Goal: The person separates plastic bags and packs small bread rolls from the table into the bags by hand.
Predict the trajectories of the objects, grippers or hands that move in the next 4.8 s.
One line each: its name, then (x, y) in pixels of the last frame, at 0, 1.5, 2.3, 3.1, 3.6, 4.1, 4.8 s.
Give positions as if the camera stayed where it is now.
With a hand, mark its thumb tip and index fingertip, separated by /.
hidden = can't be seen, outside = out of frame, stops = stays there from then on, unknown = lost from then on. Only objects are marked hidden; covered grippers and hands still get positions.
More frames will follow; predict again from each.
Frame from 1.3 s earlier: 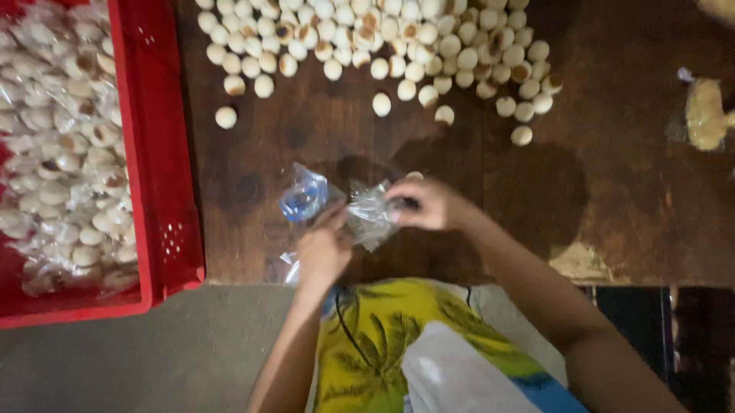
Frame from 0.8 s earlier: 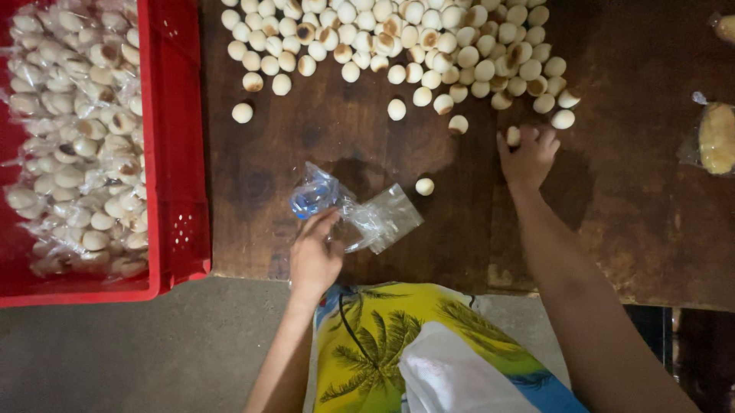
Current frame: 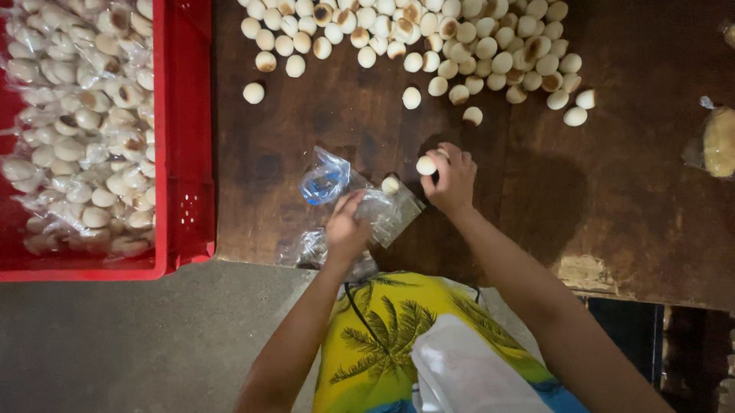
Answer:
bunch of clear plastic bags: (308, 248) (311, 250) (313, 222) (353, 267) (376, 259) (324, 238) (291, 293)
small clear plastic bag: (377, 211) (382, 216) (401, 234) (398, 192) (400, 226) (392, 225) (388, 277)
handful of small bread rolls: (434, 163) (412, 212) (410, 250) (398, 186) (400, 231) (394, 254) (388, 280)
left hand: (364, 217)/(362, 192) (373, 228)/(379, 195) (388, 244)/(387, 217) (389, 223)/(393, 221) (395, 214)/(395, 206) (388, 219)/(390, 199) (365, 274)/(364, 273)
right hand: (428, 174)/(430, 155) (410, 210)/(396, 198) (413, 221)/(420, 217) (431, 219)/(420, 216) (421, 219)/(416, 217) (393, 214)/(388, 211) (381, 254)/(377, 246)

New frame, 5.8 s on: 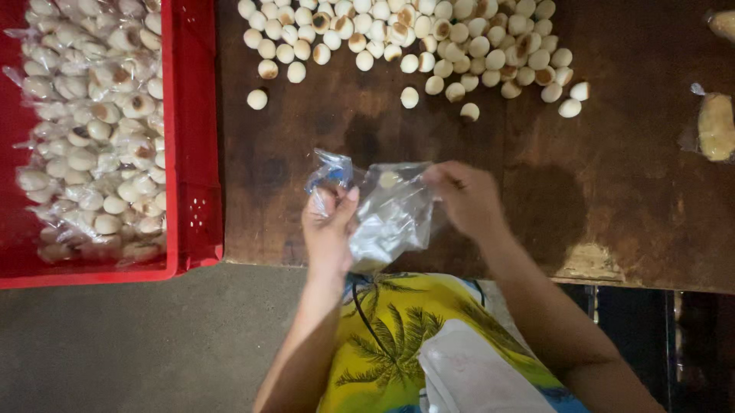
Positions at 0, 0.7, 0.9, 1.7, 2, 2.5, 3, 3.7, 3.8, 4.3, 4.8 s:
bunch of clear plastic bags: (367, 241) hidden hidden hidden hidden hidden hidden hidden (354, 268) (355, 265) (378, 259)
small clear plastic bag: (400, 206) (416, 187) (383, 210) (367, 216) (389, 221) (388, 229) (400, 212) (403, 236) (410, 238) (404, 194) (405, 239)
handful of small bread rolls: hidden hidden (471, 105) (471, 99) (465, 102) (469, 90) (419, 221) (408, 250) (413, 256) (401, 183) (406, 243)
left hand: (353, 196)/(347, 202) (398, 224)/(390, 221) (360, 213)/(353, 217) (348, 231)/(346, 199) (370, 240)/(375, 205) (370, 241)/(376, 211) (407, 228)/(401, 185) (388, 244)/(388, 224) (390, 246)/(394, 218) (394, 230)/(396, 231) (382, 207)/(385, 211)
right hand: (429, 177)/(423, 178) (404, 225)/(401, 213) (414, 203)/(413, 201) (450, 118)/(465, 95) (447, 122)/(463, 97) (448, 104)/(464, 84) (419, 220)/(401, 208) (415, 229)/(428, 225) (419, 218)/(414, 212) (431, 216)/(421, 214) (426, 213)/(416, 214)

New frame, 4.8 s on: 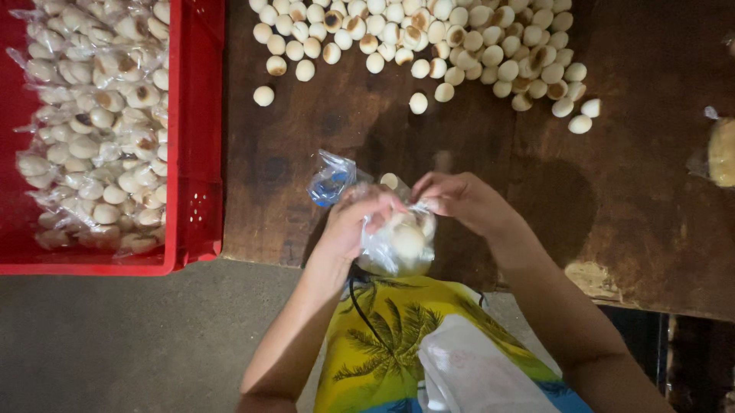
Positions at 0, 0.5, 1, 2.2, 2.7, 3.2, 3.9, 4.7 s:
small clear plastic bag: (408, 234) (391, 242) (390, 256) hidden hidden hidden hidden hidden
small clear plastic bag: hidden hidden hidden hidden (416, 228) (431, 234) (396, 207) (371, 213)
handful of small bread rolls: (409, 237) (394, 261) hidden hidden hidden hidden hidden hidden
left hand: (386, 201)/(389, 204) (393, 230)/(392, 180) (407, 252)/(407, 238) (355, 198)/(346, 205) (355, 202)/(351, 206) (396, 234)/(398, 229) (393, 228)/(383, 226) (345, 231)/(349, 202)
right hand: (430, 208)/(419, 209) (393, 213)/(389, 207) (398, 234)/(396, 232) (388, 233)/(384, 211) (424, 196)/(420, 201) (439, 191)/(438, 175) (407, 220)/(401, 215) (529, 118)/(570, 104)

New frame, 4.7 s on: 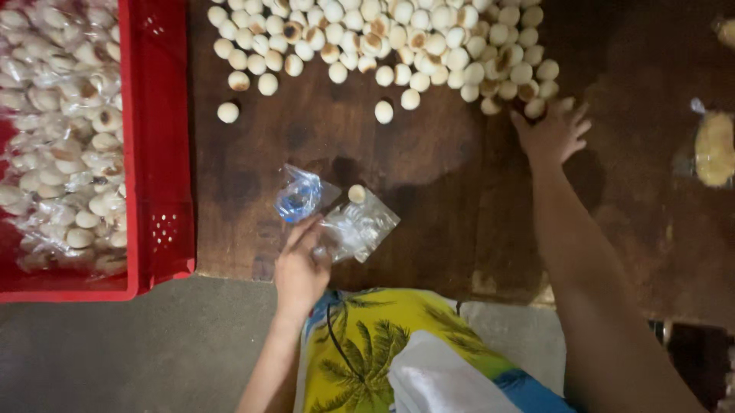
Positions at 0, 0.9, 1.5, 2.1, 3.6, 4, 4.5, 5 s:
bunch of clear plastic bags: hidden hidden (267, 260) (355, 303) hidden hidden (145, 269) (356, 267)
small clear plastic bag: (345, 233) (363, 232) (359, 233) (380, 207) (358, 243) (368, 265) (87, 192) hidden
handful of small bread rolls: (551, 108) (361, 255) (339, 261) (356, 215) hidden (355, 290) (66, 208) hidden
left hand: (319, 253)/(321, 223) (362, 249)/(362, 208) (349, 241)/(335, 208) (367, 249)/(378, 249) (362, 250)/(364, 235) (352, 258)/(355, 250) (107, 217)/(89, 218) (353, 234)/(342, 213)
right hand: (513, 119)/(556, 102) (398, 235)/(377, 216) (370, 253)/(380, 243) (391, 234)/(384, 237) (367, 235)/(366, 235) (375, 244)/(366, 241) (390, 250)/(384, 233) (366, 239)/(361, 235)

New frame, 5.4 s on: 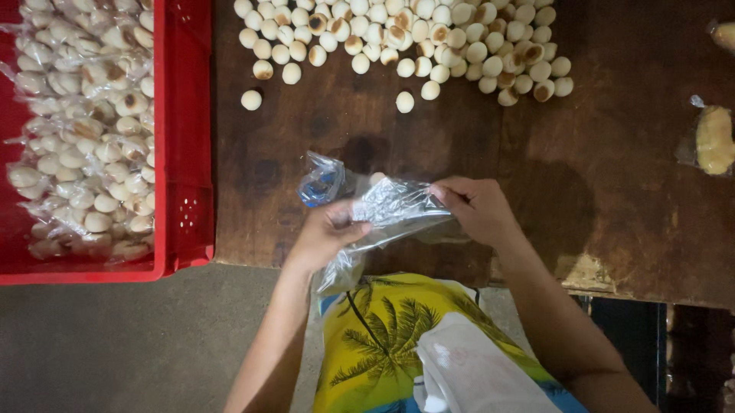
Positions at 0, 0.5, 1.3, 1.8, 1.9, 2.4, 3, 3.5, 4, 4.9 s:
bunch of clear plastic bags: (341, 270) hidden hidden hidden hidden (344, 236) (352, 277) (366, 273) (384, 268) hidden
small clear plastic bag: (402, 209) (393, 195) (365, 205) (370, 207) (381, 211) (412, 219) (419, 248) (408, 208) (406, 247) (392, 235)
handful of small bread rolls: (551, 78) (551, 78) (572, 77) (548, 132) (524, 151) (422, 217) (429, 262) (411, 198) (406, 248) hidden
left hand: (370, 221)/(372, 208) (390, 223)/(378, 225) (336, 219)/(334, 191) (353, 223)/(357, 191) (364, 226)/(373, 192) (400, 235)/(416, 192) (397, 252)/(405, 225) (399, 242)/(406, 240) (388, 223)/(389, 230) (406, 240)/(404, 226)
right hand: (438, 189)/(433, 184) (418, 207)/(414, 209) (528, 108)/(574, 61) (543, 124)/(552, 125) (539, 141)/(515, 140) (438, 220)/(419, 214) (423, 235)/(431, 228) (429, 229)/(421, 228) (435, 222)/(422, 225) (406, 222)/(408, 218)

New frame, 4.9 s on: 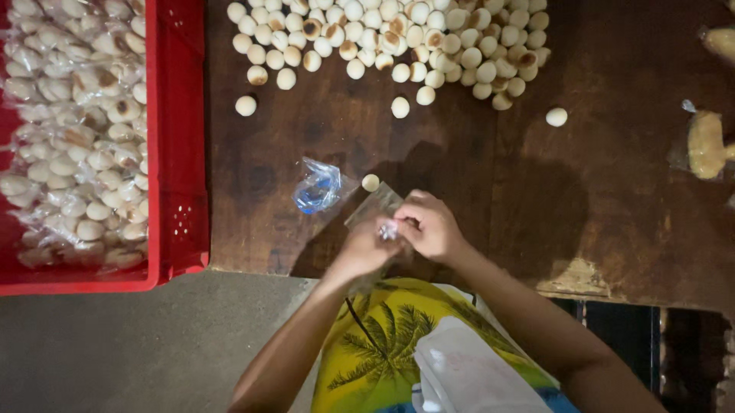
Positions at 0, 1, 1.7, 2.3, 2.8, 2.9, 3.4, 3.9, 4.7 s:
bunch of clear plastic bags: hidden (308, 252) (344, 262) hidden hidden hidden hidden hidden (345, 271)
small clear plastic bag: hidden hidden (409, 206) (387, 211) (358, 206) (360, 211) (369, 210) (409, 200) (404, 237)
handful of small bread rolls: hidden hidden hidden (510, 86) (510, 86) (517, 94) (512, 93) (418, 216) (410, 255)
small round bread roll: hidden hidden hidden hidden hidden hidden hidden (502, 134) (530, 195)
left hand: (400, 239)/(398, 225) (326, 208)/(323, 193) (376, 223)/(376, 213) (365, 201)/(361, 208) (343, 223)/(341, 200) (341, 226)/(338, 199) (347, 227)/(354, 199) (398, 226)/(402, 186) (389, 248)/(399, 218)
right hand: (400, 221)/(402, 217) (381, 256)/(376, 215) (447, 186)/(441, 182) (415, 213)/(418, 208) (471, 129)/(475, 117) (492, 116)/(511, 91) (499, 98)/(518, 88) (424, 228)/(414, 201) (413, 222)/(421, 220)

